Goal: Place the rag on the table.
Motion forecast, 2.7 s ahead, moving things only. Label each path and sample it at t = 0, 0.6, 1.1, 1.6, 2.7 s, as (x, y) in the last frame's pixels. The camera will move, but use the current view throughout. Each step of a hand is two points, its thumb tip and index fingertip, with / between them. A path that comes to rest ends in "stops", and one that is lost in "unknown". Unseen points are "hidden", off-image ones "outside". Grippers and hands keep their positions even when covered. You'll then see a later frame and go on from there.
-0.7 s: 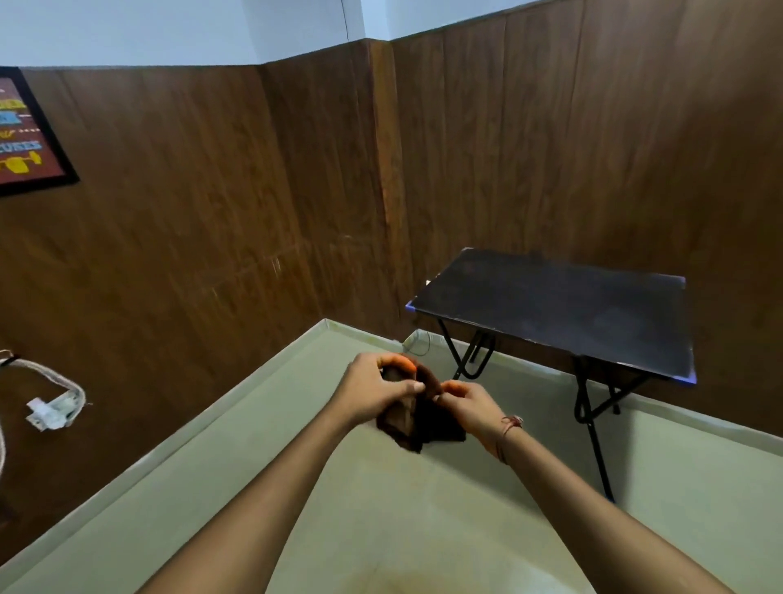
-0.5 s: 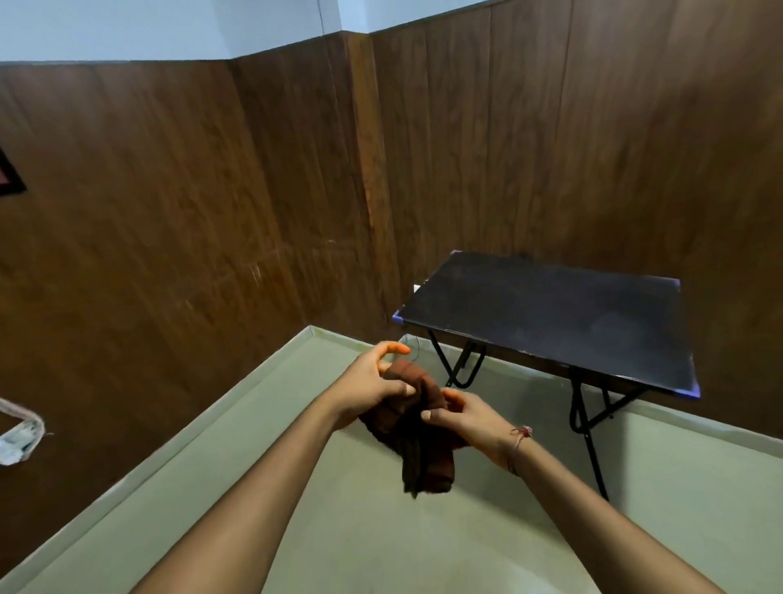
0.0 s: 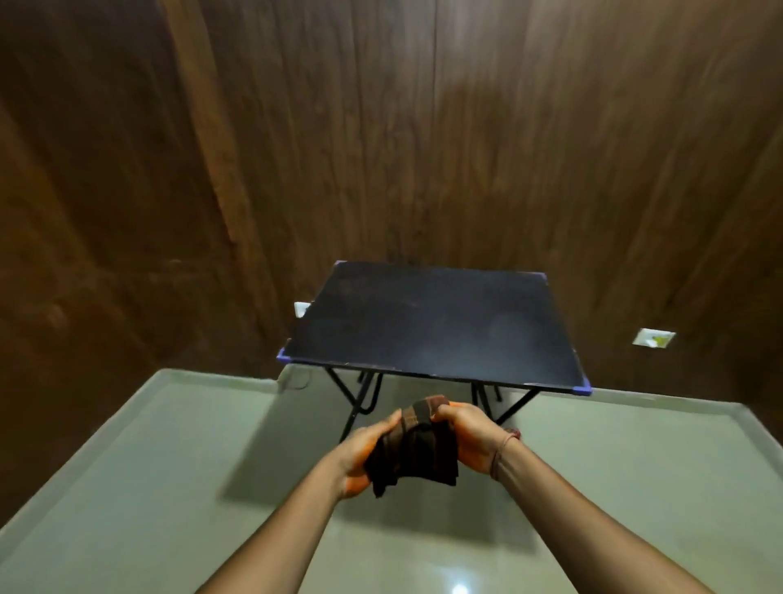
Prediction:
dark brown striped rag: (415, 447) (479, 342) (519, 334) (529, 370) (545, 366)
left hand: (402, 408)/(421, 422) (469, 352)/(477, 340) (510, 322)/(518, 322) (522, 349)/(527, 363) (537, 377)/(531, 369)
right hand: (432, 422)/(414, 416) (490, 341)/(481, 335) (539, 319)/(527, 327) (544, 372)/(538, 370) (567, 384)/(571, 377)

